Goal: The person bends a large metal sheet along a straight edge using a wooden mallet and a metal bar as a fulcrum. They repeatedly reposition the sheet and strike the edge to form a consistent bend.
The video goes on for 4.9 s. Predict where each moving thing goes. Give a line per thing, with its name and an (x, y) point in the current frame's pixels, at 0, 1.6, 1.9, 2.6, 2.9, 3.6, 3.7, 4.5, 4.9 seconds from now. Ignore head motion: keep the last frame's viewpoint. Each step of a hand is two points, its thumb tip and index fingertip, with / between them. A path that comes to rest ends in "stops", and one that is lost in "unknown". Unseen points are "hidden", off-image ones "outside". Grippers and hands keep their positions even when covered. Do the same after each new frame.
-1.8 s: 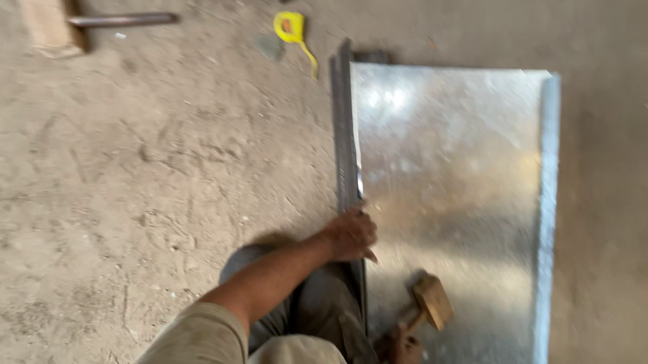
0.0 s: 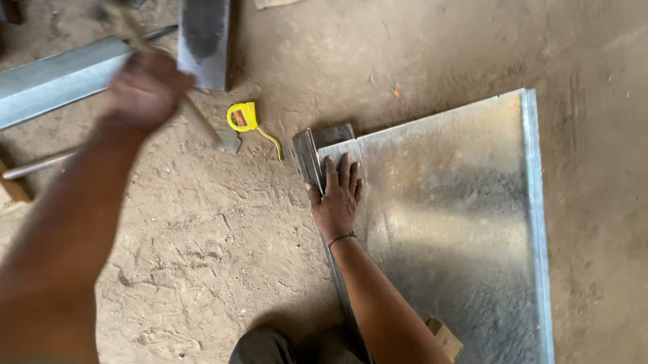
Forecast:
large galvanized metal sheet: (451, 243) (451, 243) (451, 243) (451, 243) (436, 238) (438, 232) (435, 235) (436, 251) (442, 251)
steel cross-peen hammer with wooden handle: hidden hidden (430, 132) (382, 240) (391, 262) (404, 180) (357, 196) (394, 214) (411, 220)
hammer with pale wooden handle: (174, 93) (95, 64) (95, 64) (95, 64) hidden hidden hidden hidden hidden
left hand: (165, 83)/(168, 76) outside unknown
right hand: (309, 183)/(332, 156) outside (426, 122)/(421, 121) (384, 214)/(381, 216) (391, 258)/(381, 263) (390, 206)/(387, 226) (377, 213)/(381, 231) (394, 236)/(385, 248) (398, 251)/(390, 257)

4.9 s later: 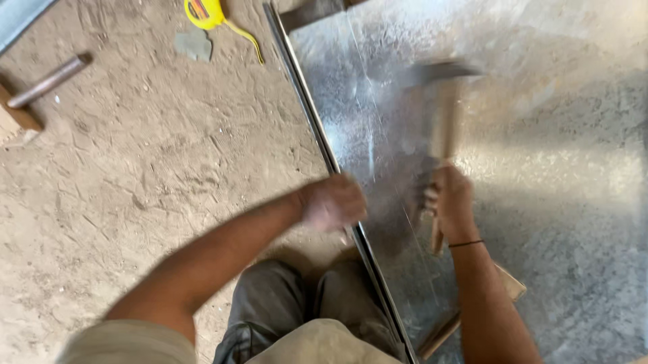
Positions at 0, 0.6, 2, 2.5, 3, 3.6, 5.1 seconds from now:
large galvanized metal sheet: (501, 177) (501, 184) (477, 167) (477, 184) (470, 192) (492, 189) (556, 155)
long steel rail: (356, 233) (356, 233) (356, 233) (356, 233) (356, 233) (353, 235) (399, 220)
steel cross-peen hammer with wooden handle: (444, 131) (397, 158) (394, 75) (363, 126) (429, 136) (429, 229) (463, 91)
left hand: (349, 210)/(348, 200) (352, 222)/(356, 212) (351, 239)/(362, 212) (352, 238)/(360, 212) (355, 220)/(353, 215) (349, 238)/(355, 210) (396, 180)/(401, 177)
right hand: (424, 173)/(415, 182) (410, 182)/(402, 188) (382, 116)/(378, 141) (383, 155)/(377, 165) (406, 178)/(399, 196) (386, 273)/(401, 267) (433, 163)/(426, 168)

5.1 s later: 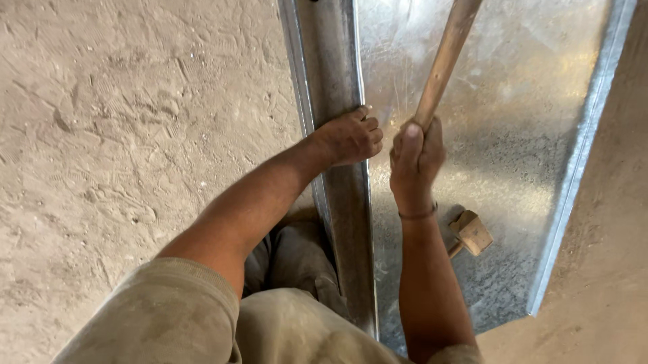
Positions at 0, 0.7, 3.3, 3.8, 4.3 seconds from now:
large galvanized metal sheet: (481, 152) (479, 148) hidden hidden (471, 188)
steel cross-peen hammer with wooden handle: (446, 61) (420, 62) (418, 89) (385, 124) (445, 157)
right hand: (408, 122)/(400, 128) (410, 112)/(402, 127) (396, 149)/(383, 164) (390, 170)/(380, 186) (378, 266)/(382, 267)

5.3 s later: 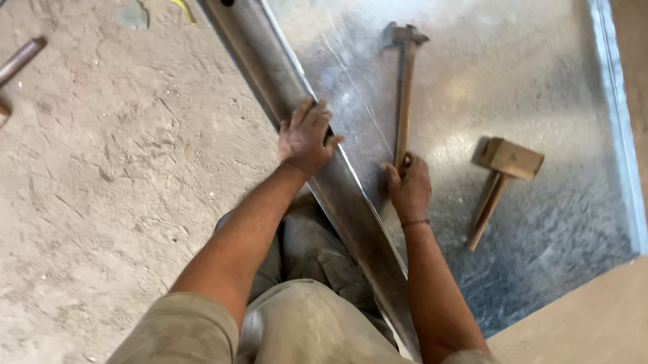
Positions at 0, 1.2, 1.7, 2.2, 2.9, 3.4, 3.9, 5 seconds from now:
large galvanized metal sheet: (476, 131) (453, 54) (451, 47) (453, 33) (459, 33) (452, 42) (456, 40) (447, 207)
long steel rail: (334, 192) (294, 122) (293, 120) (293, 118) (297, 122) (297, 120) (297, 124) (389, 220)
steel cross-peen hammer with wooden handle: (405, 101) outside outside outside outside outside outside (483, 287)
left hand: (349, 135)/(334, 106) (293, 77)/(304, 58) (294, 73)/(302, 59) (290, 71)/(300, 60) (293, 78)/(301, 64) (296, 77)/(302, 66) (295, 78)/(300, 67) (303, 121)/(292, 96)
right hand: (384, 157)/(408, 147) outside outside outside outside outside outside (467, 327)/(477, 322)

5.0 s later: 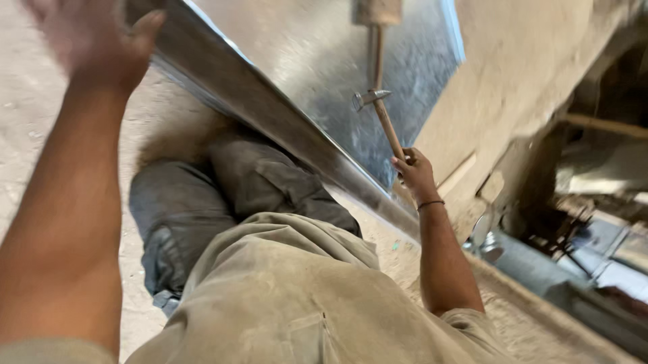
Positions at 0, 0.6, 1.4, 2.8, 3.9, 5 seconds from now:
large galvanized metal sheet: (339, 66) (339, 66) (339, 66) (331, 88) (358, 115) (356, 119)
long steel rail: (273, 116) (273, 116) (273, 116) (273, 116) (276, 184) (275, 190)
steel cross-peen hammer with wooden handle: (388, 126) (418, 226) (391, 165) (392, 160) stops
left hand: (158, 21)/outside (124, 293)/(89, 301) (352, 185)/(351, 146) (376, 169)/(372, 168) (395, 194)/(393, 193) (393, 194)/(393, 191)
right hand: (391, 158)/(394, 152) (409, 239)/(409, 237) (404, 189)/(404, 179) (387, 181)/(385, 182) (389, 193)/(390, 194) (389, 199)/(398, 202)

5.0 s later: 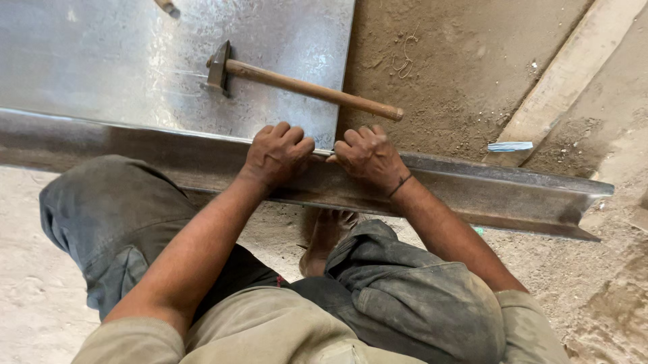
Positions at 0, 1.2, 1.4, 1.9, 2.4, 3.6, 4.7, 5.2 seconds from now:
large galvanized metal sheet: (172, 61) (152, 17) (147, 17) (153, 10) (162, 56) outside outside (182, 12)
long steel rail: (304, 177) (199, 157) (196, 158) (197, 155) (253, 180) (205, 142) (217, 137) (240, 150)
left hand: (316, 149)/(307, 144) (308, 157)/(283, 141) (308, 155)/(280, 141) (306, 149)/(289, 138) (259, 154)/(250, 135) (104, 120)/(67, 87) (101, 115)/(90, 102) (106, 113)/(102, 104)
right hand: (326, 159)/(354, 156) (319, 160)/(342, 158) (325, 158)/(350, 155) (335, 154)/(357, 155) (307, 158)/(321, 155) (294, 148)/(303, 140) (324, 145)/(333, 143) (325, 143)/(336, 145)

